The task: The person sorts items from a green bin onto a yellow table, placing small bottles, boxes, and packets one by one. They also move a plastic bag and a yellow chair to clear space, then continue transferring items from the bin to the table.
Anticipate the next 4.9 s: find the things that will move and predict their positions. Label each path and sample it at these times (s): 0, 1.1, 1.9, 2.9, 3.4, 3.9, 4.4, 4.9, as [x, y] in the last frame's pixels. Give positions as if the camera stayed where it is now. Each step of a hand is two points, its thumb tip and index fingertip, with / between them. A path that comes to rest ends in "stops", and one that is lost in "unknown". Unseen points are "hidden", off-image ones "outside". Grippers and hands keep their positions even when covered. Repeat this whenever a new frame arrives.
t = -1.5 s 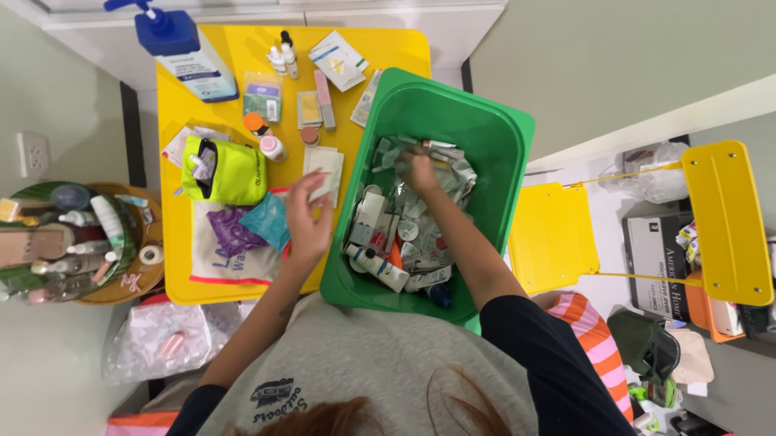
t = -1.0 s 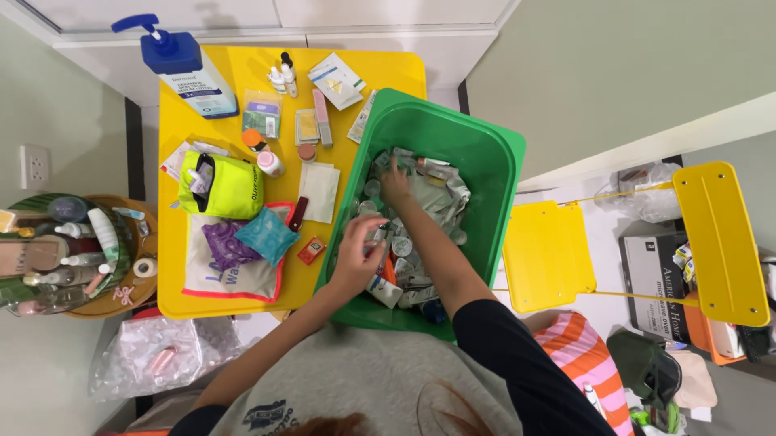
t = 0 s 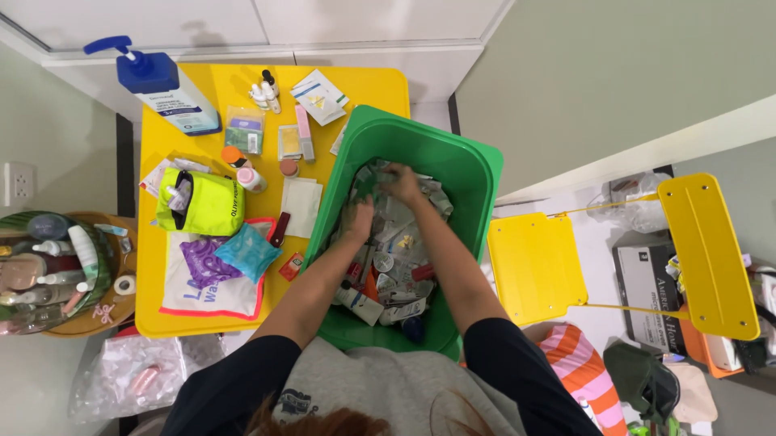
stack of clear plastic cups: hidden [400, 247] [353, 280] [289, 340] [269, 346] [283, 350] [320, 262] [368, 227]
left hand: [364, 210]/[366, 203] [362, 221]/[362, 206] [379, 251]/[382, 225] [347, 270]/[358, 255] [357, 296]/[338, 262] [357, 309]/[345, 265] [360, 245]/[340, 210] [364, 224]/[378, 204]
right hand: [379, 186]/[383, 171] [414, 210]/[405, 209] [388, 243]/[390, 232] [362, 295]/[357, 272] [392, 254]/[371, 244] [371, 269]/[353, 261] [421, 236]/[422, 221] [409, 231]/[415, 220]

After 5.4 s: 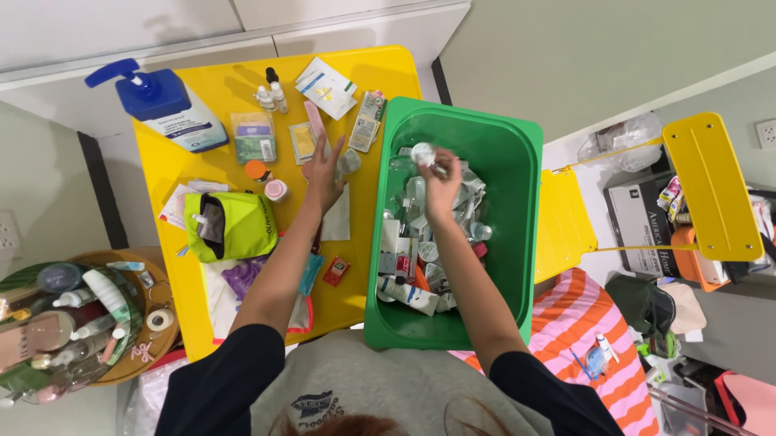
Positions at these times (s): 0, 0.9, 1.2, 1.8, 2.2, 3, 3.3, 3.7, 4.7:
small clear plastic cup: [422, 155] [363, 204] [347, 190] [320, 168] [310, 180] stops
bunch of slim clear-wrapped tubes: hidden hidden hidden [414, 151] [418, 159] [280, 161] [270, 151] [281, 146] [286, 168]
bundle of clear and white packets: hidden hidden hidden hidden hidden [405, 193] [405, 193] [405, 193] [388, 168]
left hand: [345, 181]/[343, 138] [346, 203]/[345, 184] [344, 216]/[348, 198] [319, 189]/[317, 167] [314, 182]/[296, 164] [292, 156]/[287, 138] [298, 162]/[283, 148] [301, 175]/[261, 146] [361, 203]/[356, 192]
right hand: [418, 164]/[432, 151] [437, 138]/[442, 121] [422, 159]/[428, 140] [416, 172]/[414, 149] [425, 174]/[423, 153] [304, 171]/[300, 140] [409, 168]/[424, 138] [426, 185]/[455, 157] [394, 186]/[420, 149]

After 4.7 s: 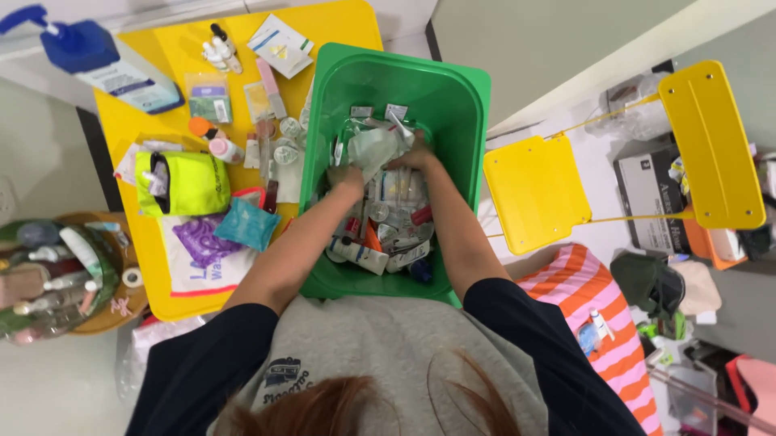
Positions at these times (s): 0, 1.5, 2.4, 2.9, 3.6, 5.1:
small white box: hidden [193, 119] [168, 118] stops
bundle of clear and white packets: [380, 148] [386, 148] [396, 133] [397, 93] [289, 137] [274, 143]
left hand: [356, 185]/[352, 173] [194, 115]/[177, 103] [355, 148]/[335, 119] [365, 166]/[328, 93] [282, 152]/[273, 134] [373, 171]/[369, 159]
right hand: [389, 168]/[417, 129] [373, 163]/[421, 130] [400, 147]/[419, 131] [419, 113]/[453, 59] [299, 119]/[328, 98] [390, 192]/[401, 193]

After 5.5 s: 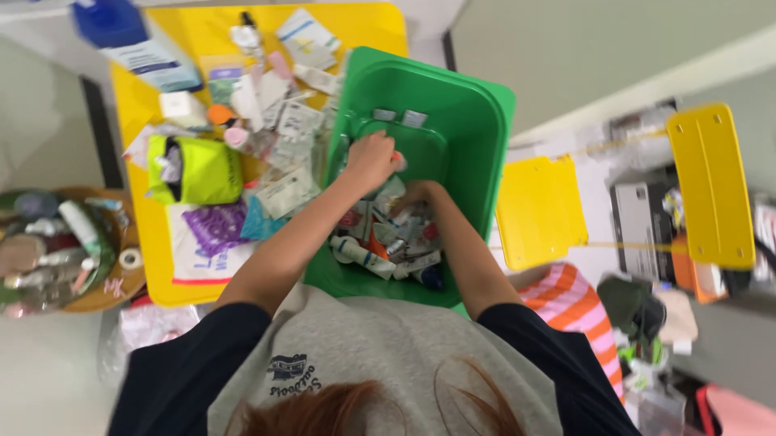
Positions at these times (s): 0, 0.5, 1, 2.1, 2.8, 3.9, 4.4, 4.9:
small orange-capped bottle: [395, 161] [244, 230] [271, 256] hidden hidden hidden hidden hidden
bunch of white and pink sachets: [390, 197] [378, 191] [377, 138] [242, 103] stops
white and pale blue sachets: hidden hidden hidden [377, 187] [377, 187] [356, 173] [366, 152] [327, 121]
left hand: [397, 161]/[387, 155] [261, 229]/[248, 220] [280, 254]/[276, 244] [276, 216]/[262, 191] [322, 178]/[322, 159] [340, 172]/[353, 142] [348, 179]/[349, 161] [311, 148]/[316, 131]
right hand: [394, 218]/[401, 209] [382, 215]/[395, 195] [400, 142]/[397, 109] [279, 124]/[281, 84] [371, 159]/[401, 126] [357, 196]/[359, 170] [352, 184]/[357, 173] [329, 144]/[327, 107]

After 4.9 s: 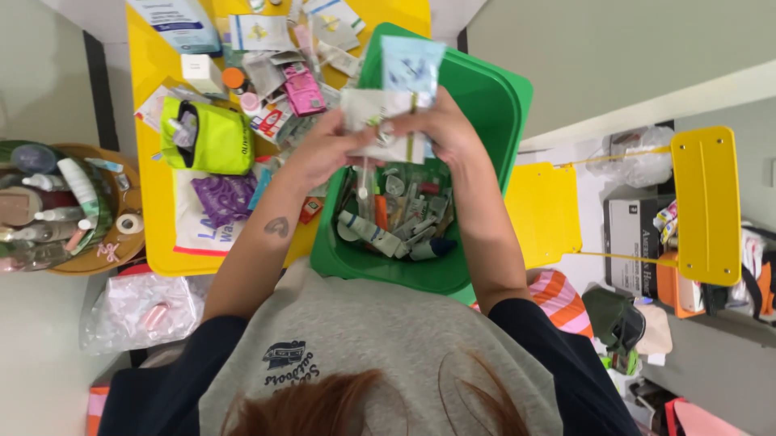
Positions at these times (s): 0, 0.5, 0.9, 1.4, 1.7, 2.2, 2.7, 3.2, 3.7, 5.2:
white and pale blue sachets: [394, 107] [284, 117] [316, 179] stops
small clear-wrapped item: hidden hidden hidden hidden [401, 145] [324, 103] [256, 131] hidden hidden hidden
orange bottle and white tube: [375, 225] [375, 225] [375, 225] [375, 225] [375, 225] [375, 225] [375, 225] [375, 225] [377, 201] [305, 134]
bunch of clear packets and small tubes: hidden hidden hidden hidden hidden hidden [416, 212] [416, 212] [417, 196] [407, 87]
left hand: [373, 132]/[375, 116] [289, 135]/[280, 123] [295, 167]/[282, 144] [292, 173]/[276, 140] [339, 165]/[332, 142] [307, 119]/[329, 117] [265, 134]/[250, 124] [380, 135]/[385, 113] [395, 218]/[405, 210] [324, 133]/[306, 111]
right hand: [392, 129]/[391, 93] [322, 76]/[332, 49] [369, 185]/[398, 147] [373, 176]/[386, 142] [390, 163]/[400, 132] [323, 144]/[318, 108] [411, 117]/[431, 96] [407, 176]/[451, 149] [396, 192]/[419, 163] [413, 52]/[417, 32]

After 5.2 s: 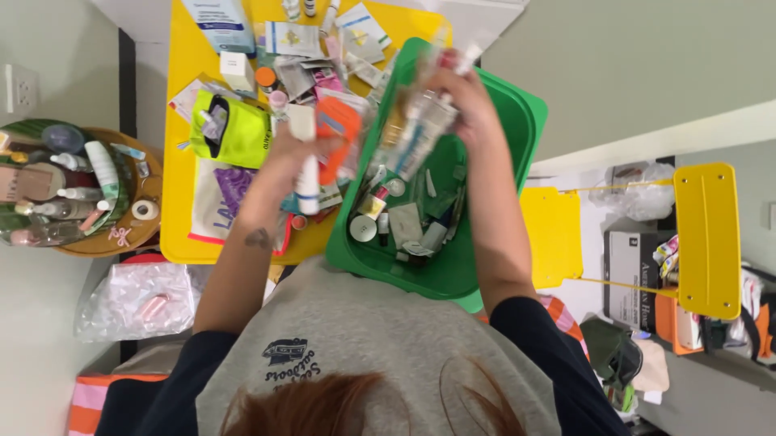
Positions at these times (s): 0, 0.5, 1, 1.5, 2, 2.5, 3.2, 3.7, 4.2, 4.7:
orange bottle and white tube: [321, 148] [274, 137] [267, 144] [277, 145] [293, 131] stops
bunch of clear packets and small tubes: [422, 111] [331, 107] [327, 120] [338, 112] stops
left hand: [340, 148]/[324, 126] [289, 135]/[276, 141] [274, 132]/[256, 134] [283, 145]/[250, 137] [348, 149]/[329, 126] [391, 179]/[390, 171] [399, 197]/[401, 177] [398, 223]/[403, 214] [410, 167]/[408, 150] [418, 212]/[403, 196]
right hand: [429, 80]/[435, 62] [326, 94]/[342, 81] [324, 109]/[339, 80] [425, 188]/[466, 155] [405, 217]/[431, 180] [429, 139]/[441, 107] [407, 120]/[439, 108] [388, 172]/[381, 158] [434, 146]/[446, 136] [432, 188]/[446, 181]

